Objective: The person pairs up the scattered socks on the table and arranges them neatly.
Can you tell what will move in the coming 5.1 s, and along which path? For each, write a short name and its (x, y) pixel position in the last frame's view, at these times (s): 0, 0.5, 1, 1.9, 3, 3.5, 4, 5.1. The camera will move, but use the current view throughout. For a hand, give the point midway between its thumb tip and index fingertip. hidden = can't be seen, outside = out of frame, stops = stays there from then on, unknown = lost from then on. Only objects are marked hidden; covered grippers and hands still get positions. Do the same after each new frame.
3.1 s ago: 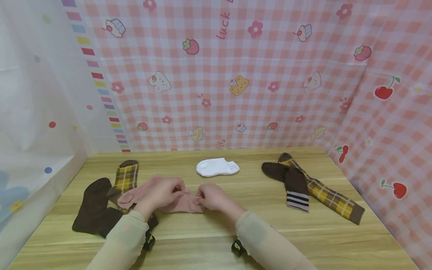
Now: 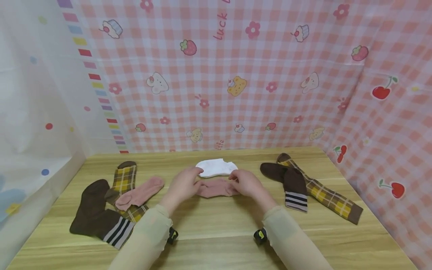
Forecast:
pink ankle sock: (140, 194) (140, 194) (140, 194) (140, 194) (140, 194) (140, 194) (151, 194) (153, 195)
left hand: (203, 174) (196, 174) (192, 175) (176, 173) (161, 166) (162, 171) (159, 178) (168, 173)
right hand: (228, 179) (221, 173) (217, 174) (201, 182) (179, 187) (176, 190) unknown

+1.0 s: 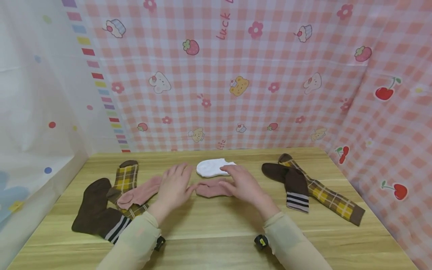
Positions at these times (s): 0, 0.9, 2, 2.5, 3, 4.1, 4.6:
pink ankle sock: (141, 193) (141, 193) (141, 193) (141, 193) (154, 193) (156, 195) (162, 193)
left hand: (194, 174) (177, 172) (163, 165) (164, 171) (161, 177) (169, 173) (175, 170)
right hand: (219, 174) (203, 182) (181, 186) (178, 189) unknown

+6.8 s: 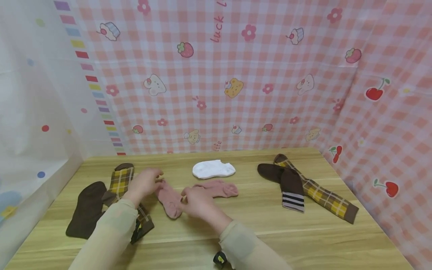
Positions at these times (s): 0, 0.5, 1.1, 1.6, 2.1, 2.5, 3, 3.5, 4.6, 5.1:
pink ankle sock: (169, 199) (169, 198) (168, 199) (169, 196) (173, 186) (181, 178) (190, 170) (199, 167) (212, 176) (214, 183)
left hand: (165, 177) (164, 179) (164, 181) (162, 179) (162, 172) (166, 168) (172, 166) (178, 164) (192, 172) (195, 178)
right hand: (181, 197) (179, 207) (179, 209) (182, 203) (189, 187) (198, 174) (209, 164) (218, 158) (229, 167) (231, 175)

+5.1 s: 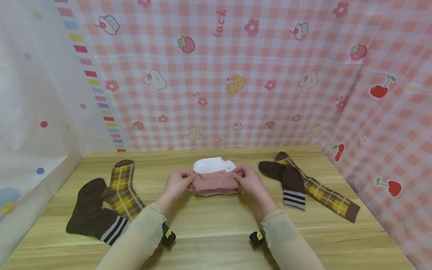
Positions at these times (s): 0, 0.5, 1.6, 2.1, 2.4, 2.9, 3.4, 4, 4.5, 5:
pink ankle sock: (215, 181) (215, 183) (215, 184) (214, 185) (214, 185) (214, 185) (214, 183) (213, 172) stops
white ankle sock pair: (214, 164) (214, 164) (214, 164) (214, 164) (214, 164) (214, 164) (214, 164) (212, 157) stops
left hand: (196, 175) (196, 179) (204, 185) (209, 193) (208, 197) (208, 199) (209, 196) (205, 187) (206, 179) (206, 179)
right hand: (232, 173) (232, 176) (225, 181) (220, 188) (220, 191) (221, 195) (221, 192) (222, 183) (221, 178) (222, 178)

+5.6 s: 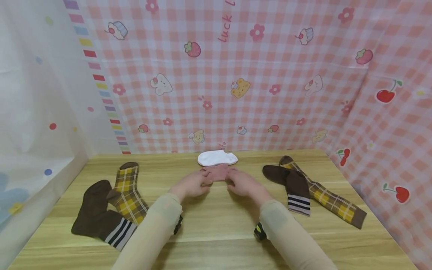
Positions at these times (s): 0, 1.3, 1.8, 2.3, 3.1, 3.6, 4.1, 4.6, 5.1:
left hand: (211, 183) (214, 174) (213, 177) (219, 181) (228, 184) (231, 187) (236, 189) (239, 190) (241, 191)
right hand: (226, 183) (233, 174) (238, 176) (250, 178) (273, 186) (283, 196) (287, 205) (287, 205) (290, 203)

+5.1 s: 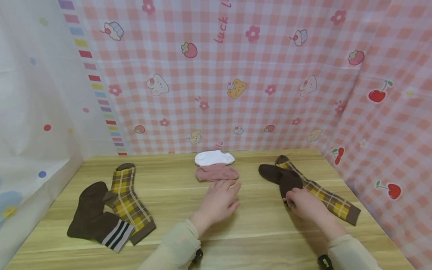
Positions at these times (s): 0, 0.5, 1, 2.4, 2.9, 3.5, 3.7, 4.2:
brown sock with striped cuff: (288, 181) (278, 182) (267, 182) (251, 197) (257, 204) stops
left hand: (238, 191) (236, 190) (235, 189) (218, 181) (218, 182) (219, 185) (220, 186) (225, 192)
right hand: (287, 201) (279, 198) (272, 192) (269, 168) (280, 181) (283, 187) stops

